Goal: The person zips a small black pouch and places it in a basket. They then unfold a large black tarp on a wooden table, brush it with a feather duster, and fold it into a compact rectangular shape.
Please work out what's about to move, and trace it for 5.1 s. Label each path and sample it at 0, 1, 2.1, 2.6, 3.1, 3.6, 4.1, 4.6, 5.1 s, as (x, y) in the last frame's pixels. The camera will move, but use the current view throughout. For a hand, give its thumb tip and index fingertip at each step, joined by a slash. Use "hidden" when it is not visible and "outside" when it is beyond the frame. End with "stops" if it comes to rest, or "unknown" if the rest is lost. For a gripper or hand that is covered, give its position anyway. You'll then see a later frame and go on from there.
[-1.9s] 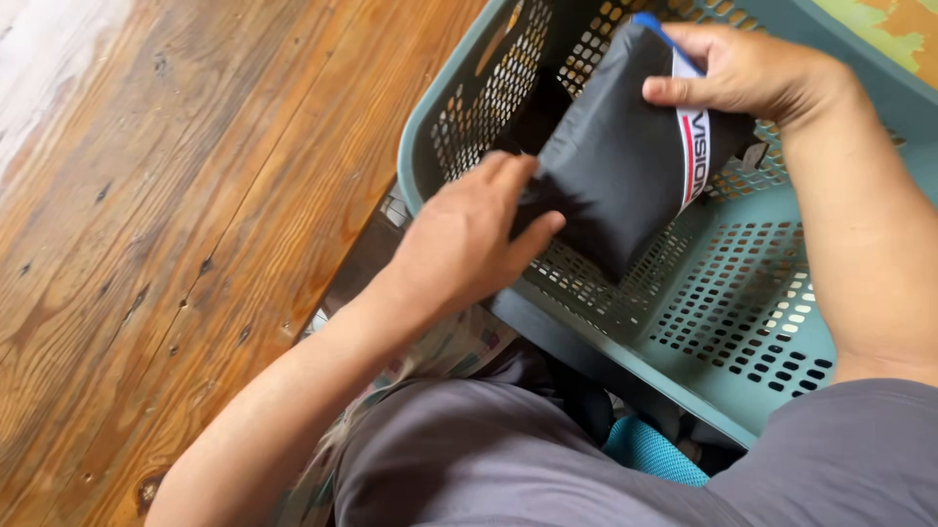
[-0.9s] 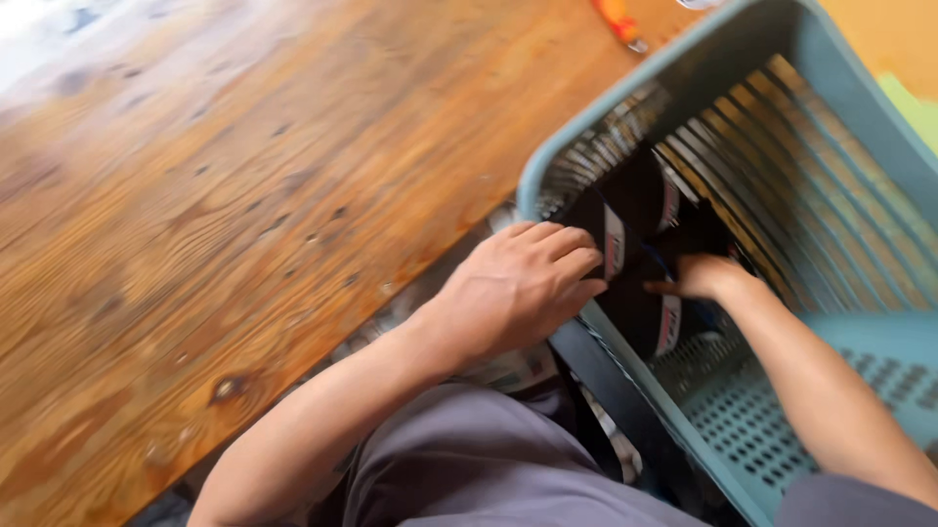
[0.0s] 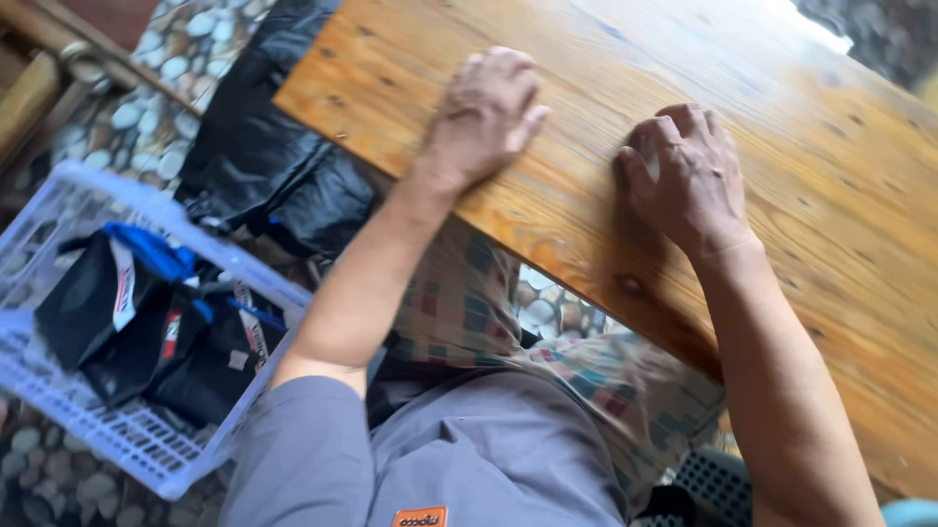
large black tarp-like rain garment: (293, 183) (325, 115) (292, 93) (143, 153) (284, 43) (733, 95) (763, 105) (812, 152) (814, 155)
left hand: (546, 116)/(531, 93) (273, 163)/(284, 171) (257, 125)/(253, 138) (125, 163)/(115, 174) (159, 118)/(141, 108) (587, 50)/(574, 55) (690, 99)/(696, 36) (676, 87)/(673, 17) (657, 42)/outside
right hand: (626, 152)/(643, 138) (311, 168)/(312, 168) (327, 107)/(343, 130) (318, 134)/(324, 146) (434, 108)/(448, 92) (856, 245)/(808, 264) (868, 241)/outside outside outside

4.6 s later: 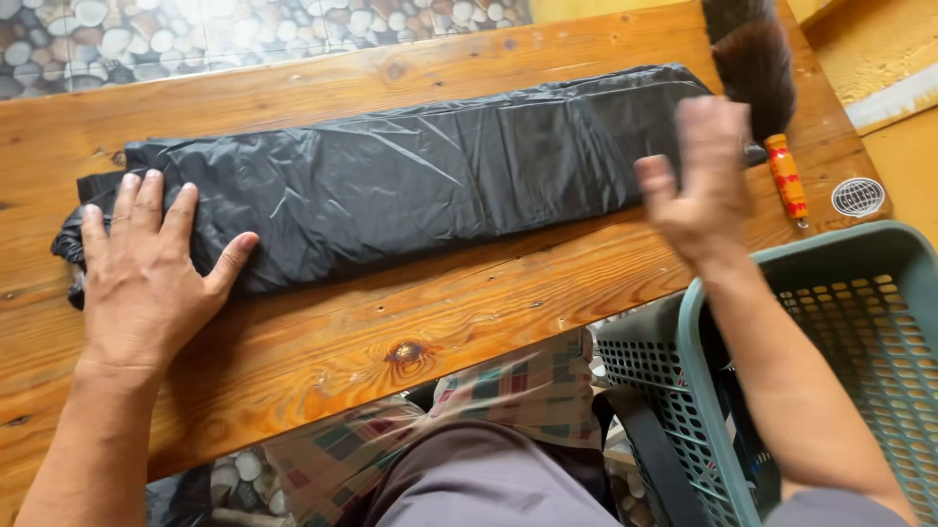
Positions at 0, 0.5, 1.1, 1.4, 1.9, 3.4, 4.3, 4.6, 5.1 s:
large black tarp-like rain garment: (418, 179) (423, 176) (391, 185) (385, 186) (392, 181) (375, 151) (363, 163) (394, 215) (405, 191)
feather duster with orange handle: (758, 81) (754, 75) (532, 214) (244, 280) (197, 326) (734, 57) (624, 64) stops
left hand: (249, 244)/(185, 189) (195, 220)/(147, 181) (63, 196)/(63, 177) outside/(26, 176) (127, 208)/(75, 164) (180, 151)/(149, 106) (125, 358)/(120, 347) (225, 393)/(183, 345) (278, 313)/(210, 224)
right hand: (644, 168)/(680, 110) (770, 149)/(798, 139) (548, 305)/(545, 321) (387, 365)/(374, 335) (402, 398)/(379, 334) (744, 125)/(764, 120) (643, 109)/(608, 79) (635, 187)/(650, 211) (593, 210)/(597, 142)

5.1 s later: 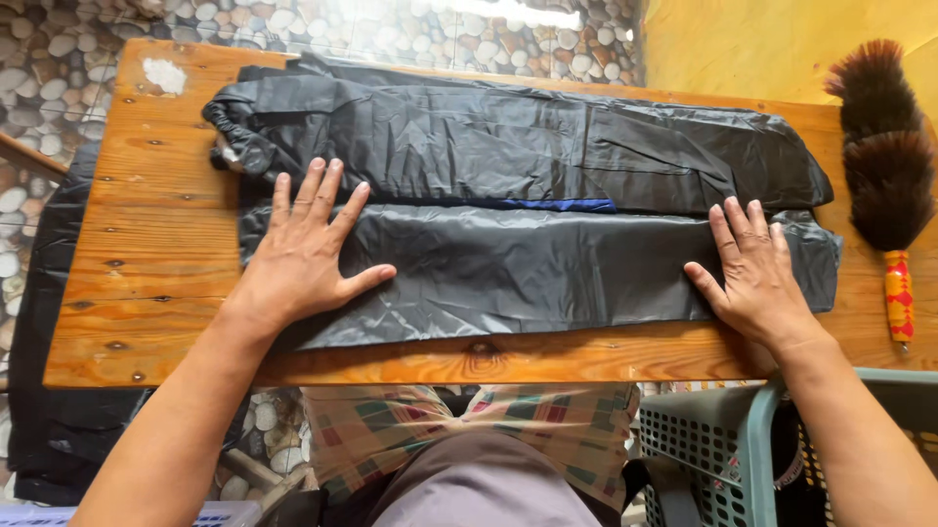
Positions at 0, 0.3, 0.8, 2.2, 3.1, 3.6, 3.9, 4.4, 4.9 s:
large black tarp-like rain garment: (520, 205) (535, 190) (535, 198) (537, 213) (539, 224) (535, 212) (525, 181) (527, 205) (533, 224)
feather duster with orange handle: (888, 183) (888, 183) (862, 185) (687, 362) (496, 349) (637, 344) (743, 308) (735, 322) (456, 395)
left hand: (390, 276)/(364, 184) (388, 248)/(368, 169) (302, 265)/(277, 210) (267, 310)/(262, 269) (280, 325)/(273, 323) (414, 169)/(427, 141) (489, 168)/(503, 108) (465, 230)/(468, 216) (383, 327)/(347, 273)
right hand: (692, 273)/(714, 211) (707, 250)/(718, 203) (864, 249)/(853, 253) (629, 405)/(642, 366) (521, 407)/(539, 342) (609, 390)/(617, 354) (697, 369)/(707, 339) (690, 365)/(707, 329) (471, 447)/(471, 377)

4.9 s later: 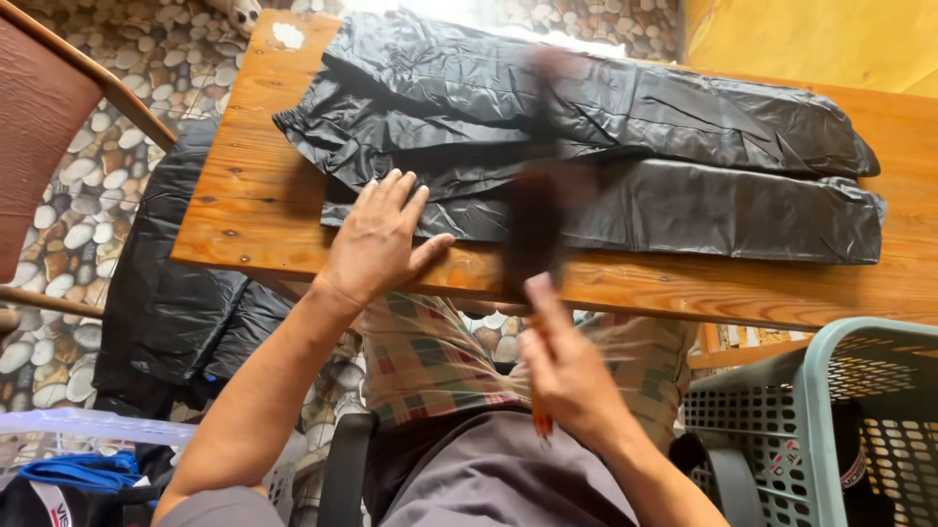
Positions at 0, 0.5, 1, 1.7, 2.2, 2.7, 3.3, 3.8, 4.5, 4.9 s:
large black tarp-like rain garment: (594, 154) (585, 146) (588, 145) (577, 147) (577, 147) (566, 154) (569, 136) (578, 146) (570, 134) (574, 131)
feather duster with orange handle: (538, 227) (477, 197) (485, 210) (638, 184) (719, 205) (838, 179) (847, 169) (473, 209) (774, 205) (729, 188)
left hand: (453, 239)/(425, 190) (438, 229)/(413, 192) (432, 228)/(412, 196) (405, 204)/(398, 182) (489, 41)/(475, 29) (531, 59)/(522, 39) (519, 209)/(512, 210) (461, 243)/(441, 213) (474, 235)/(450, 197) (473, 233)/(449, 197)
right hand: (528, 342)/(531, 279) (527, 310)/(523, 249) (543, 324)/(534, 272) (613, 276)/(627, 236) (708, 289)/(722, 268) (788, 268)/(802, 258) (792, 278)/(817, 252) (526, 306)/(526, 250) (710, 275)/(751, 255) (715, 275)/(735, 245)

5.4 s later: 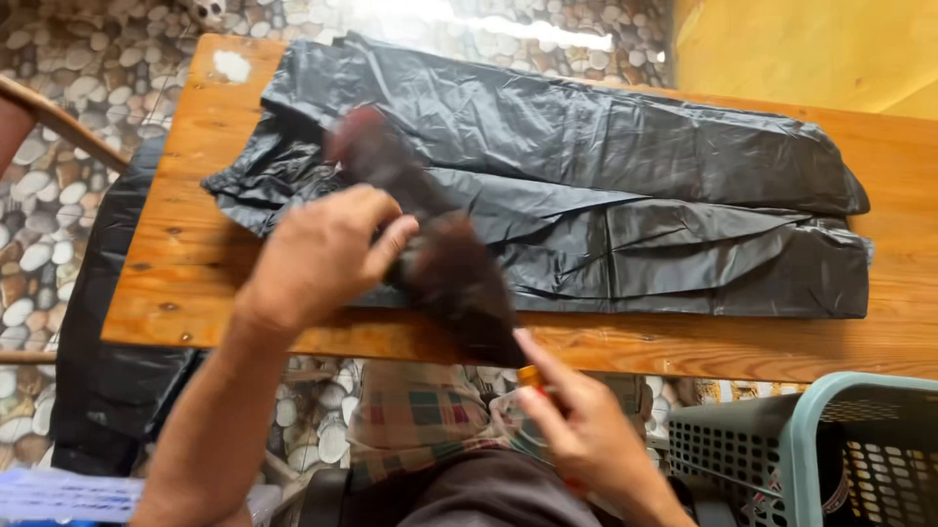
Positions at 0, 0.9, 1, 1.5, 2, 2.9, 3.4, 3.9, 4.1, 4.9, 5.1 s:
large black tarp-like rain garment: (557, 190) (534, 184) (541, 183) (558, 198) (560, 196) (543, 198) (560, 192) (561, 191) (562, 192) (551, 202) (549, 199)
feather duster with orange handle: (451, 275) (871, 267) (890, 267) (906, 293) (502, 276) outside outside stops
left hand: (413, 228)/(385, 227) (522, 69)/(514, 64) (528, 73)/(519, 79) (500, 247)/(504, 247) (475, 299)/(457, 240) (486, 297)/(467, 251) (374, 252)/(386, 196) (340, 129)/(345, 108) (351, 61)/(350, 34) (440, 119)/(420, 78) (394, 116)/(379, 73)
right hand: (523, 397)/(519, 333) (781, 371)/(801, 353) (794, 367)/(811, 355) (797, 398)/(839, 359) (530, 389)/(534, 327) outside outside (882, 198)/(898, 170) (878, 137)/(917, 98) (711, 147)/(720, 114) (767, 152)/(778, 122)

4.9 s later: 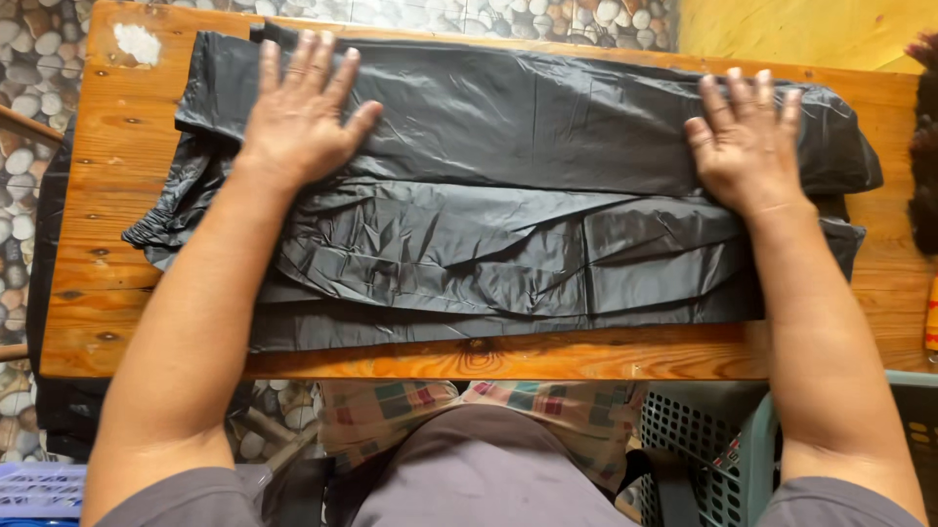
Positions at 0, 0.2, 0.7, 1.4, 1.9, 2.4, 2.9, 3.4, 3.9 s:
large black tarp-like rain garment: (513, 190) (510, 188) (514, 197) (518, 195) (521, 189) (528, 188) (541, 194) (526, 197) (502, 196)
feather duster with orange handle: (926, 183) (926, 183) (926, 183) (926, 183) (926, 183) (890, 305) (449, 209) (337, 304) (772, 271)
left hand: (380, 103)/(355, 48) (324, 104)/(303, 47) (304, 273)/(330, 225) (364, 133)/(345, 78) (335, 169)/(313, 107) (288, 163)/(271, 111) (256, 143)/(220, 85) (241, 138)/(216, 84) (321, 305)/(338, 236)
right hand: (691, 123)/(704, 79) (752, 128)/(767, 90) (732, 281)/(717, 229) (662, 167)/(681, 111) (857, 182)/(887, 161) (898, 238)/(884, 250) (452, 342)/(465, 278) (455, 392)/(448, 331) (721, 342)/(711, 363)

